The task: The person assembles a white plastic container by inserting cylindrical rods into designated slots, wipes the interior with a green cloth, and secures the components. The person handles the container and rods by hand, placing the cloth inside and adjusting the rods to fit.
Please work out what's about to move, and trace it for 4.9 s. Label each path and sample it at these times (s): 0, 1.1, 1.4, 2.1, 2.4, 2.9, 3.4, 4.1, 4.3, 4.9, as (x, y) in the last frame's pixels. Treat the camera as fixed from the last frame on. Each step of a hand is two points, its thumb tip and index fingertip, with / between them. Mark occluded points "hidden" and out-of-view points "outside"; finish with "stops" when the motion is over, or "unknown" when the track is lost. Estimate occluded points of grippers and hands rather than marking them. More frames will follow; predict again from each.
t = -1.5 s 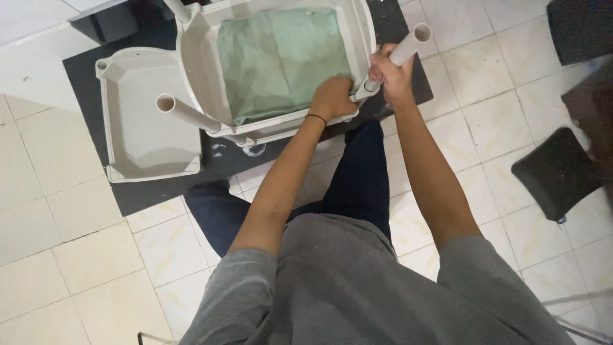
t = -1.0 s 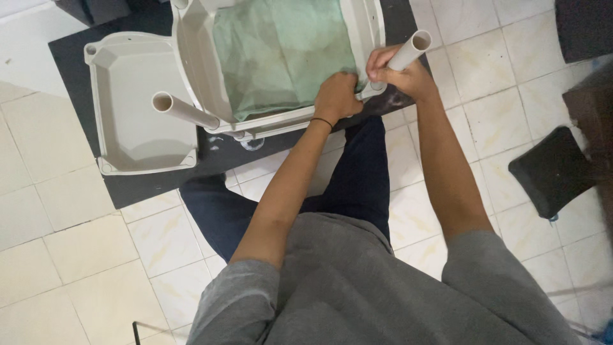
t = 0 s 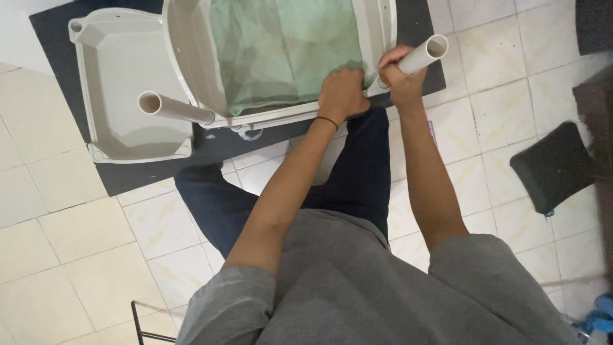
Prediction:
white plastic rod: (407, 66) (405, 67) (402, 70) (409, 67) (408, 65) (410, 66) (409, 65) (426, 64) (434, 63) (434, 63)
green cloth: (285, 50) (285, 50) (285, 50) (285, 50) (285, 50) (285, 50) (285, 50) (285, 50) (298, 54) (342, 93)
left hand: (362, 98)/(357, 84) (360, 99)/(360, 83) (374, 106)/(368, 88) (377, 101)/(367, 77) (375, 100)/(366, 79) (377, 98)/(366, 80) (370, 97)/(366, 80) (365, 100)/(368, 91) (355, 102)/(355, 96) (260, 140)/(257, 131)
right hand: (386, 64)/(385, 62) (386, 67)/(386, 64) (380, 87)/(376, 81) (392, 49)/(396, 66) (386, 66)/(394, 77) (392, 54)/(399, 68) (389, 58)/(396, 69) (396, 47)/(406, 47) (398, 78)/(432, 64) (339, 108)/(334, 93)

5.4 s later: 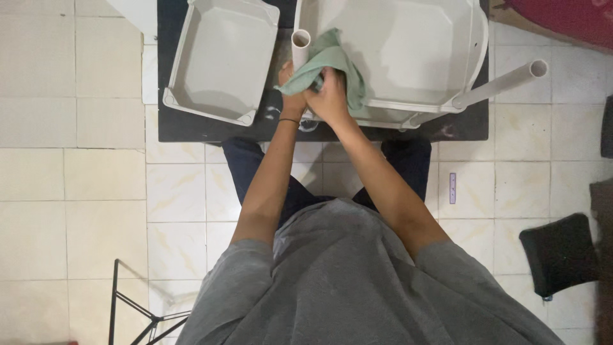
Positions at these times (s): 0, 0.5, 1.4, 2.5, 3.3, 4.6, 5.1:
green cloth: (329, 67) (315, 37) (328, 53) (318, 44) (327, 52) (332, 72) (449, 143)
left hand: (317, 79)/(313, 70) (324, 73)/(316, 64) (321, 75)/(314, 72) (327, 82)/(316, 67) (328, 78)/(318, 68) (312, 77)/(302, 70) (317, 98)/(296, 86)
right hand: (302, 87)/(314, 65) (287, 62)/(295, 51) (315, 72)/(312, 66) (302, 83)/(298, 65) (292, 61)/(300, 54) (311, 79)/(322, 65) (468, 171)/(481, 157)

